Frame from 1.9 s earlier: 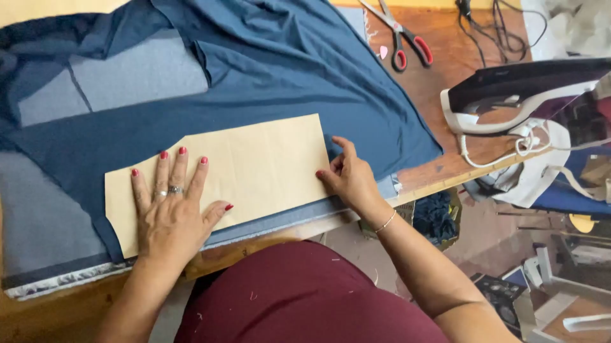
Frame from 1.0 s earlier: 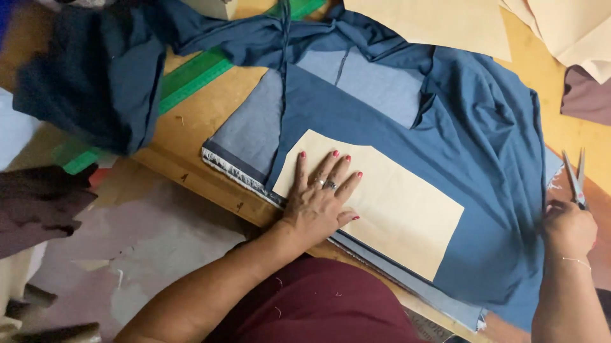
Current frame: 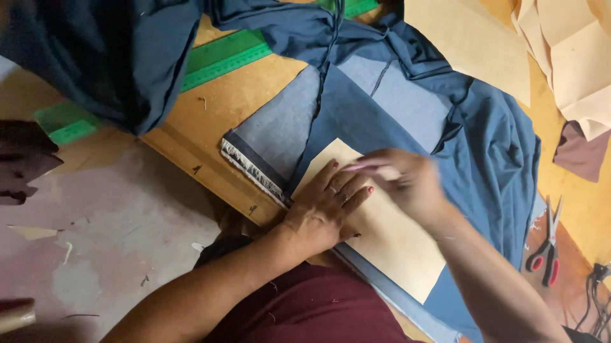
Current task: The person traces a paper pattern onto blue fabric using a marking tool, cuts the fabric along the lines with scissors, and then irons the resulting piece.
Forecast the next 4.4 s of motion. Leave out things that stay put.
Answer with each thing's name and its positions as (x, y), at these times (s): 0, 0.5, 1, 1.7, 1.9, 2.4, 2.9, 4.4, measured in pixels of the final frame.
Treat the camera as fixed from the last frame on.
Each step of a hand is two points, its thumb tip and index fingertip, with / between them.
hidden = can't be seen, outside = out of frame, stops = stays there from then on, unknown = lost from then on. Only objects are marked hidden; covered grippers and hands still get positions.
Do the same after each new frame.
pink tailor's chalk: (361, 167) hidden hidden hidden hidden (370, 143) (363, 143) (425, 248)
left hand: (361, 233)/(366, 191) (359, 223)/(340, 218) (356, 229)/(354, 204) (357, 234)/(349, 212) (362, 232)/(367, 191) (357, 234)/(368, 186) (353, 235)/(362, 192) (384, 236)/(400, 201)
right hand: (360, 172)/(351, 164) (295, 188)/(287, 189) (312, 173)/(302, 173) (325, 152)/(311, 156) (330, 146)/(320, 147) (365, 149)/(365, 146) (365, 153)/(361, 147) (420, 254)/(413, 243)

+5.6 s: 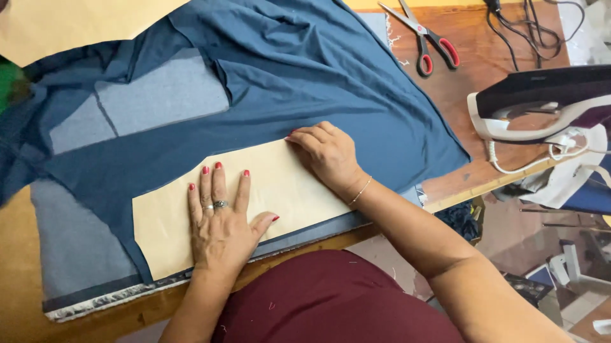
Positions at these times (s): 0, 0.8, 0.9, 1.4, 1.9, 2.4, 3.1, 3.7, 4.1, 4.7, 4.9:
tan paper pattern piece: (243, 202) (217, 192) (224, 198) (232, 199) (229, 200) (238, 199) (263, 203) (119, 51) (161, 59) stops
pink tailor's chalk: (287, 139) (325, 137) (329, 137) (349, 135) (369, 157) (391, 181) outside outside stops
red and black scissors: (422, 31) (422, 31) (422, 31) (422, 31) (422, 31) (422, 31) (422, 31) (418, 33) (424, 36) (438, 34) (440, 102)
left hand: (276, 216)/(245, 173) (310, 197)/(298, 163) (329, 171)/(330, 152) (350, 201)/(337, 145) (346, 205)/(334, 144) (317, 172)/(308, 149) (269, 171)/(259, 161) (93, 50)/(68, 40) (79, 108)/(88, 99) (289, 158)/(290, 150) (312, 166)/(302, 117)
right hand: (295, 139)/(290, 139) (343, 184)/(337, 181) (349, 185)/(340, 181) (348, 137)/(350, 126) (346, 169)/(350, 166) (391, 186)/(387, 174) outside (419, 47)/(423, 30) (428, 64)/(434, 52) (435, 59)/(449, 41) (406, 129)/(425, 107)

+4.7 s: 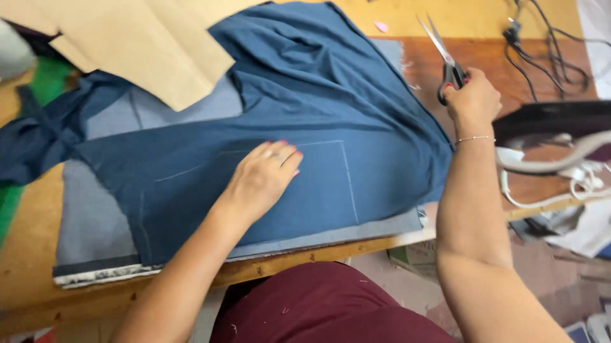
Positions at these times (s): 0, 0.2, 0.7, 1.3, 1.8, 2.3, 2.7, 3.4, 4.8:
red and black scissors: (451, 65) (450, 127) (382, 284) (369, 244) (374, 244) (373, 246) (370, 228) (367, 212) (356, 169)
left hand: (294, 168)/(295, 160) (316, 178)/(312, 132) (336, 216)/(339, 224) (341, 213)/(340, 223) (340, 211)/(341, 222) (338, 209)/(342, 220) (348, 226)/(342, 230) (348, 224)/(342, 228) (335, 212)/(334, 229)
right hand: (448, 89)/(464, 73) (411, 151)/(432, 132) (379, 320)/(378, 308) (362, 275)/(363, 271) (367, 274)/(368, 271) (368, 278)/(371, 277) (364, 257)/(370, 261) (359, 239)/(365, 246) (356, 201)/(368, 211)

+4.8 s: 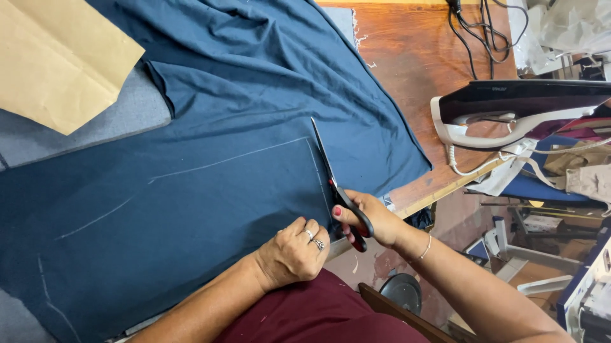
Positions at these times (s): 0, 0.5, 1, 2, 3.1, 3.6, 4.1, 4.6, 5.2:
red and black scissors: (333, 184) (350, 186) (354, 132) (335, 131) (287, 141) (261, 150) (275, 145) (241, 153) (224, 155)
left hand: (313, 232)/(312, 249) (310, 228)/(311, 252) (340, 224)/(323, 164) (345, 221)/(331, 163) stops
right hand: (330, 209)/(341, 215) (356, 216)/(352, 211) (375, 160)/(363, 130) (359, 154)/(352, 127) (312, 163)/(315, 132) (284, 159)/(283, 148) (301, 170)/(289, 139) (270, 179)/(263, 149) (254, 185)/(258, 147)

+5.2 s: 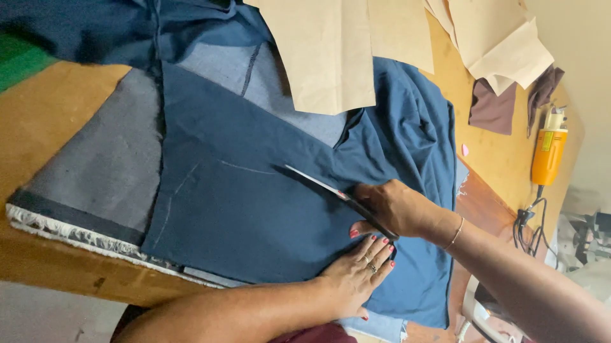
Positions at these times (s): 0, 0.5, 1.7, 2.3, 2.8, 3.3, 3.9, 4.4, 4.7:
red and black scissors: (343, 195) (359, 184) (344, 177) (336, 181) (333, 178) (312, 185) (275, 180) (253, 168) (245, 171)
blue fabric: (336, 173) (333, 173) (320, 168) (320, 168) (319, 166) (316, 165) (308, 153) (327, 162) (340, 166)
left hand: (368, 319)/(394, 262) (283, 267)/(272, 206) (266, 266)/(254, 209) (268, 267)/(254, 210) (266, 269)/(255, 210) (267, 268)/(253, 211) (264, 269)/(251, 213) stops
right hand: (349, 234)/(370, 210) (379, 216)/(381, 181) (360, 207)/(354, 176) (358, 220)/(353, 184) (347, 207)/(349, 182) (327, 225)/(340, 193) (286, 228)/(306, 191) (267, 216)/(290, 179) (246, 210)/(274, 189)

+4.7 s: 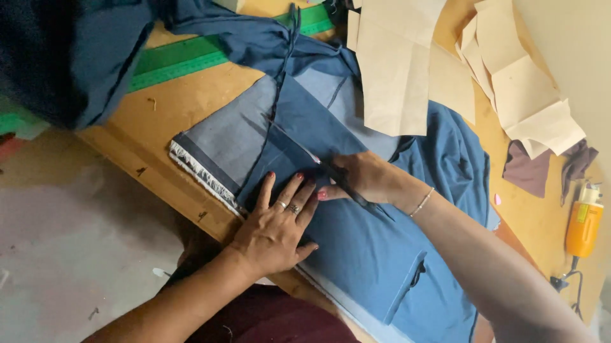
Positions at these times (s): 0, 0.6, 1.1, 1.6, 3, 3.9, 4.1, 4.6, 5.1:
red and black scissors: (318, 161) (350, 230) (225, 300) (228, 244) (250, 232) (242, 198) (244, 196) (245, 194) (261, 176)
blue fabric: (396, 167) (387, 171) (381, 169) (385, 164) (386, 152) (388, 159) (388, 162) stops
left hand: (316, 244)/(317, 196) (261, 203)/(251, 209) (245, 173)/(237, 185) (255, 173)/(245, 183) (249, 160)/(228, 178) (235, 155)/(236, 155) (235, 157)/(238, 156) (233, 158)/(235, 158) (231, 160)/(236, 161)
right hand: (314, 189)/(335, 181) (343, 273)/(368, 252) (199, 338)/(194, 341) (198, 261)/(196, 268) (220, 250)/(228, 262) (216, 199)/(208, 222) (216, 196)/(207, 212) (216, 193)/(209, 212) (236, 176)/(226, 193)

